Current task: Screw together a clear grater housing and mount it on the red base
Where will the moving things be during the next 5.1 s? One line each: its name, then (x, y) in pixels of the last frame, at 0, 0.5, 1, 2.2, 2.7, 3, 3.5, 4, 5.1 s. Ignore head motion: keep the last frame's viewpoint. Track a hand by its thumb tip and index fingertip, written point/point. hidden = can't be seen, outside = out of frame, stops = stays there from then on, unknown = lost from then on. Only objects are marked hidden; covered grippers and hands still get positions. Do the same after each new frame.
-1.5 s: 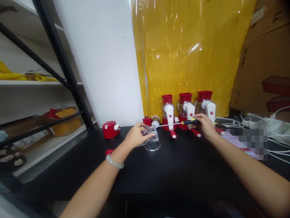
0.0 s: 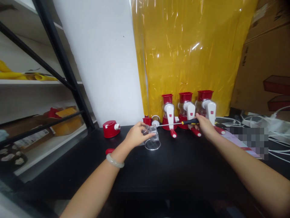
right hand: (194, 114)/(194, 121) (193, 118)/(193, 119) (192, 114)/(195, 122) (193, 115)/(195, 120) (193, 117)/(195, 118) (193, 117)/(194, 119) (193, 117)/(194, 119) (194, 115)/(194, 119) (194, 120)/(194, 122)

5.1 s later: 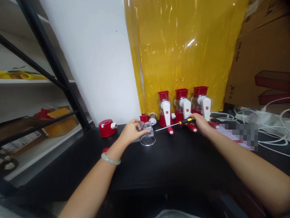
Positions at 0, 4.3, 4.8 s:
left hand: (149, 131)/(140, 132) (141, 120)/(136, 118) (140, 120)/(135, 118)

